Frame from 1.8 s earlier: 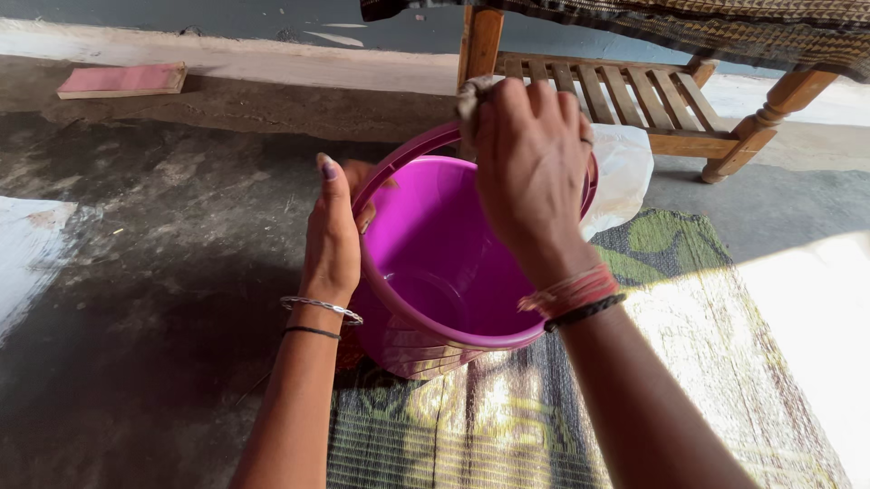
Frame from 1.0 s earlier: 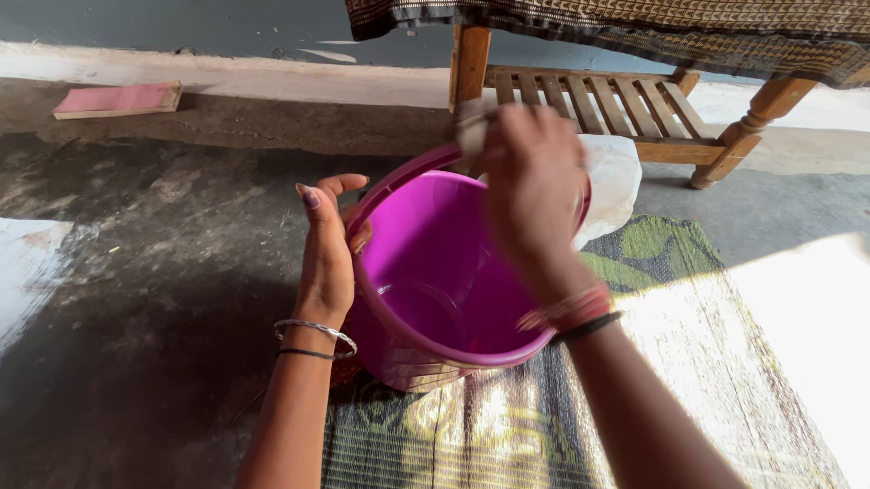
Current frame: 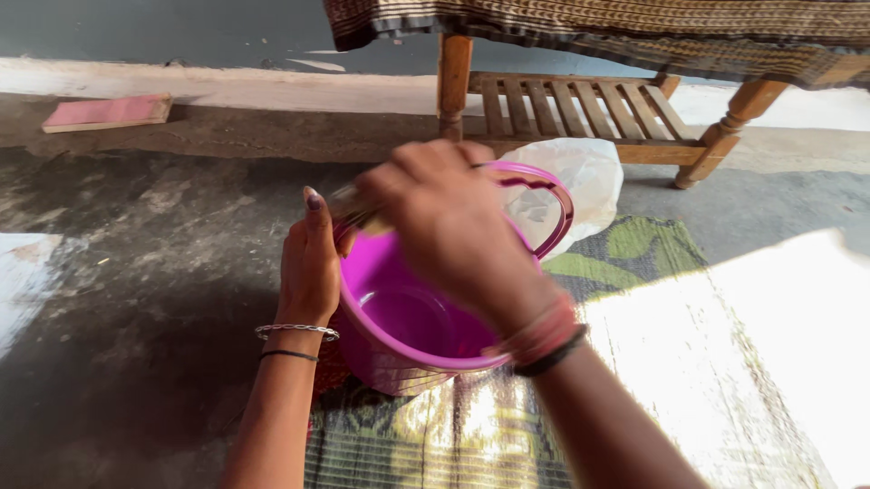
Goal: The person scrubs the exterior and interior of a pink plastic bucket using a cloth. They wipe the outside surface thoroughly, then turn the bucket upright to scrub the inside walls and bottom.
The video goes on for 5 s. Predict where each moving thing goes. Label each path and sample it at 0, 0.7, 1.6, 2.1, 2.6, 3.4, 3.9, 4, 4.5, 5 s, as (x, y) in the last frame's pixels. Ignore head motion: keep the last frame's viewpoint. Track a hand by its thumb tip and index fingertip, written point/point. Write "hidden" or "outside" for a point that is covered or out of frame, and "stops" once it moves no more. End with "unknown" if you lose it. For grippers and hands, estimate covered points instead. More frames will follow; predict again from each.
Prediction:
pink plastic bucket: (421, 292) (391, 285) (391, 273) (389, 277) (395, 271) (392, 291) (382, 274) (384, 275) (396, 276) (436, 332)
olive striped cloth: (356, 211) (345, 227) (443, 241) (395, 205) (436, 192) (383, 253) (461, 199) (477, 202) (551, 181) (410, 249)
left hand: (307, 193)/(331, 254) (299, 192)/(338, 250) (293, 202)/(313, 259) (319, 190)/(318, 230) (411, 287)/(393, 261) (310, 157)/(313, 132) (450, 297)/(462, 294) (455, 341)/(447, 321) (439, 243)/(429, 226) (406, 229)/(399, 246)
right hand: (382, 200)/(380, 187) (367, 224)/(392, 262) (453, 222)/(433, 243) (396, 218)/(403, 219) (444, 198)/(445, 211) (384, 261)/(403, 269) (466, 202)/(462, 213) (480, 200)/(472, 218) (585, 151)/(558, 165) (422, 239)/(434, 193)

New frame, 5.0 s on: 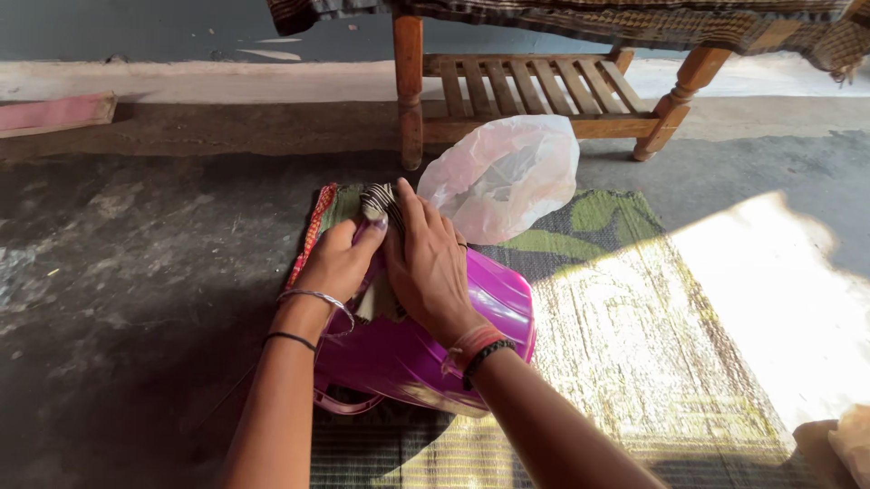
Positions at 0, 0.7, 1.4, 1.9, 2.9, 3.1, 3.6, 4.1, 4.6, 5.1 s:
pink plastic bucket: (415, 326) (419, 314) (426, 306) (419, 319) (416, 301) (424, 298) (424, 305) stops
olive striped cloth: (381, 244) (372, 279) (365, 249) (382, 260) (429, 284) (481, 303) (381, 292) (386, 316) (425, 191) hidden
left hand: (377, 225)/(372, 243) (350, 214)/(354, 247) (349, 203)/(368, 224) (359, 216)/(364, 241) (358, 205)/(360, 233) (363, 209)/(364, 232) (362, 212)/(367, 232) (368, 212)/(370, 227) (371, 216)/(379, 232) (371, 218)/(376, 237)
right hand: (392, 233)/(401, 187) (392, 269)/(388, 229) (368, 272)/(371, 218) (396, 211)/(391, 204) (448, 308)/(457, 268) (497, 247)/(498, 246) (383, 239)/(386, 202) (394, 248)/(391, 210) (457, 150)/(446, 137) (421, 245)/(416, 206)

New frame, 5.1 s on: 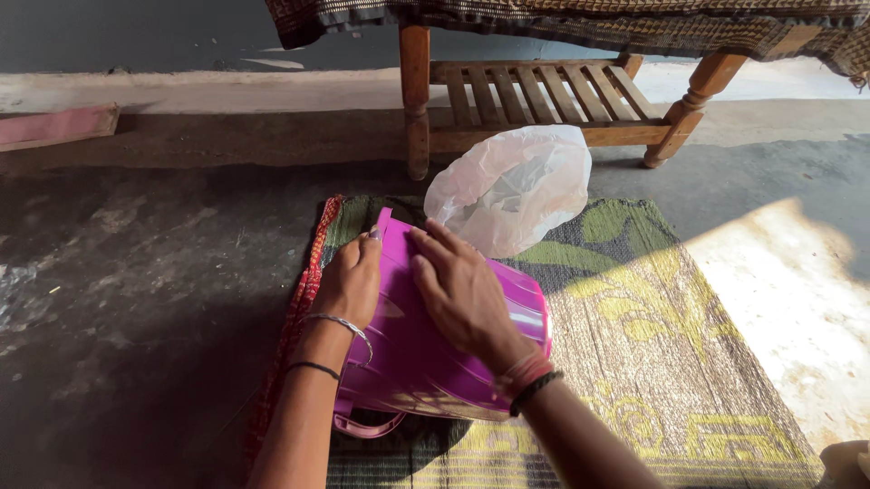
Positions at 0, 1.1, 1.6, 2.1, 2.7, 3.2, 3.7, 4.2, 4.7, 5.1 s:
pink plastic bucket: (432, 326) (435, 313) (438, 326) (437, 311) (433, 317) (420, 316) (428, 316) (428, 308) (442, 314) (439, 306)
olive striped cloth: hidden (381, 273) (410, 248) (383, 287) (464, 242) (418, 268) (449, 256) (474, 300) (404, 218) (380, 282)
left hand: (372, 231)/(377, 250) (366, 216)/(372, 240) (377, 237)/(380, 261) (371, 220)/(372, 242) (372, 227)/(375, 253) (357, 225)/(361, 261) (367, 228)/(369, 260) (364, 214)/(369, 251) (376, 228)/(379, 246) (369, 215)/(373, 252)
right hand: (426, 260)/(420, 219) (372, 328)/(387, 266) (394, 221)/(397, 205) (383, 334)/(391, 274) (469, 239)/(463, 234) (417, 281)/(434, 234) (455, 234)/(454, 224) (468, 318)/(487, 271) (410, 219)/(413, 202) (375, 313)/(389, 251)

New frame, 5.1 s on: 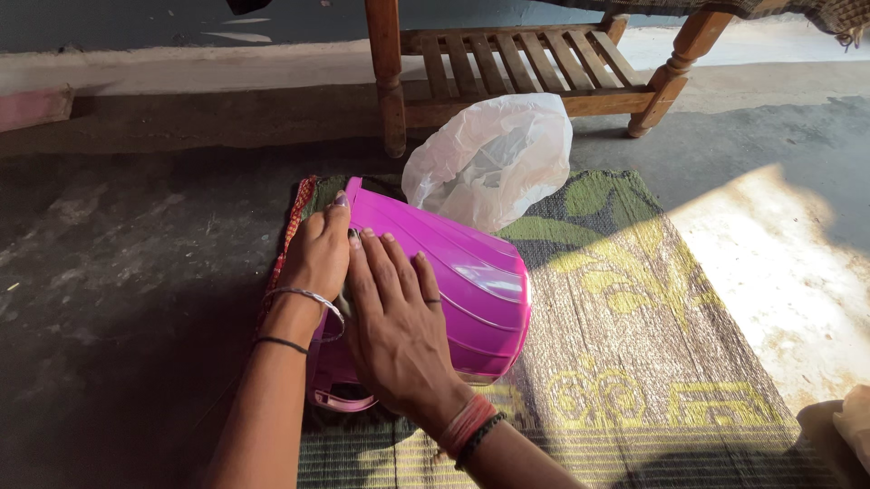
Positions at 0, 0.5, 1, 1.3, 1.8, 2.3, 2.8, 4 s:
olive striped cloth: (349, 265) (400, 201) (354, 272) (415, 215) (357, 252) (488, 268) (430, 278) (387, 199)
left hand: (340, 195)/(349, 234) (360, 242)/(377, 264) (338, 197)/(349, 225) (341, 217)/(348, 246) (341, 208)/(351, 237) (341, 212)/(350, 249) (340, 202)/(345, 225) (348, 216)/(361, 241)
right hand: (345, 298)/(358, 232) (399, 195)/(405, 172) (347, 286)/(370, 217) (408, 197)/(422, 205) (340, 305)/(357, 236) (486, 237)/(488, 227) (423, 297)/(451, 240) (379, 201)/(394, 181)

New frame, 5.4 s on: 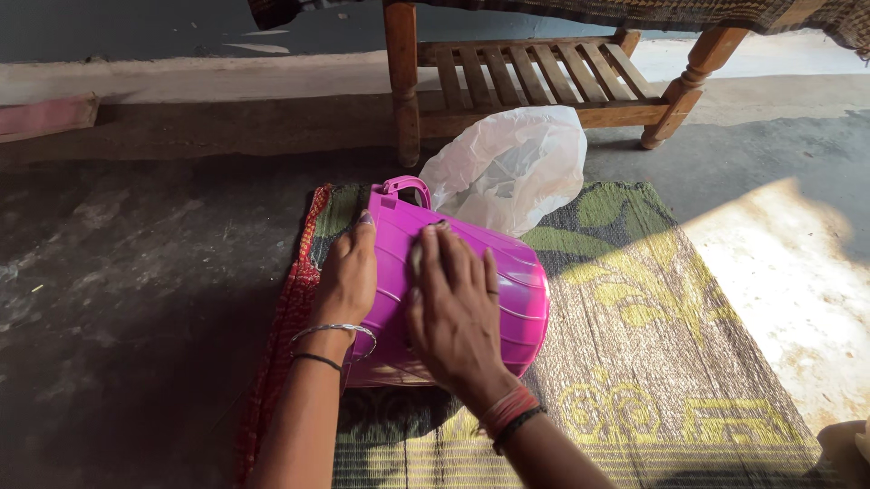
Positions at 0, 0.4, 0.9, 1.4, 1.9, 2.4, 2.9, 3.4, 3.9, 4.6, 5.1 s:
pink plastic bucket: (435, 296) (438, 297) (434, 294) (435, 298) (432, 298) (443, 297) (438, 299) (450, 298) (442, 307) (437, 329) (436, 323)
olive striped cloth: (420, 253) (492, 256) (451, 251) (405, 216) (481, 258) (388, 251) (444, 224) (403, 285) (488, 246) (398, 238) (372, 247)
left hand: (365, 214)/(379, 251) (368, 216)/(383, 251) (366, 216)/(381, 252) (366, 215)/(378, 251) (368, 214)/(380, 257) (363, 217)/(379, 242) (372, 222)/(390, 237) (375, 220)/(391, 235) (362, 248)/(388, 243) (357, 243)/(387, 255) (332, 259)/(237, 220)
right hand: (419, 286)/(435, 229) (500, 247)/(507, 224) (454, 272)/(469, 219) (407, 229)/(421, 195) (480, 276)/(495, 233) (390, 290)/(402, 227) (450, 228)/(459, 205) (388, 343)/(408, 284) (498, 236)/(491, 230) (402, 260)/(400, 231) (379, 293)/(369, 239)

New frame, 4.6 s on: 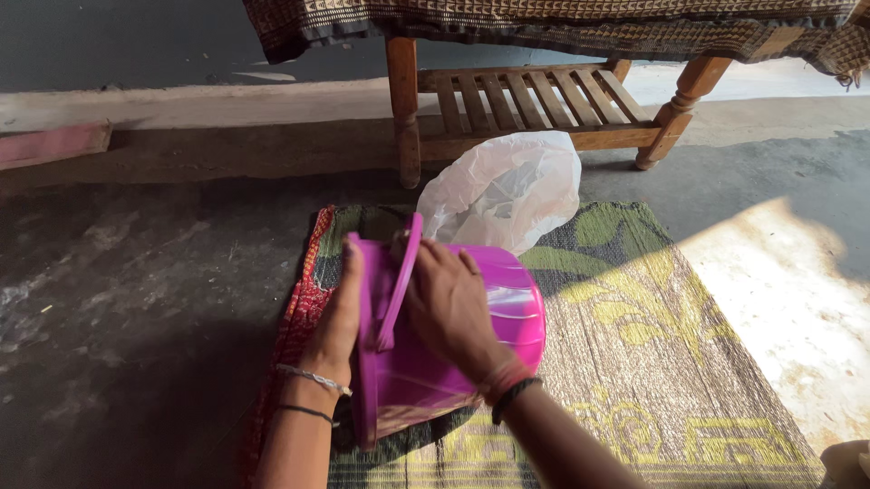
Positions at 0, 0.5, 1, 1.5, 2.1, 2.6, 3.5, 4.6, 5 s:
pink plastic bucket: (438, 337) (437, 331) (437, 327) (430, 326) (431, 324) (426, 328) (427, 333) (420, 334) (426, 328)
olive striped cloth: (401, 247) (376, 256) (376, 255) (354, 278) (361, 261) (437, 298) (373, 265) (467, 290) (490, 282)
left hand: (361, 252)/(389, 265) (336, 268)/(245, 229) (359, 285)/(307, 321) (333, 243)/(344, 265) (343, 238)/(341, 254) (365, 253)/(351, 228) (360, 236)/(344, 214) (341, 252)/(333, 241) (343, 251)/(328, 237)
right hand: (405, 269)/(402, 241) (382, 301)/(373, 248) (382, 294)/(381, 241) (360, 323)/(357, 272) (370, 312)/(366, 257) (434, 256)/(446, 228) (373, 291)/(380, 242) (461, 321)/(474, 268) (488, 254)/(479, 237)

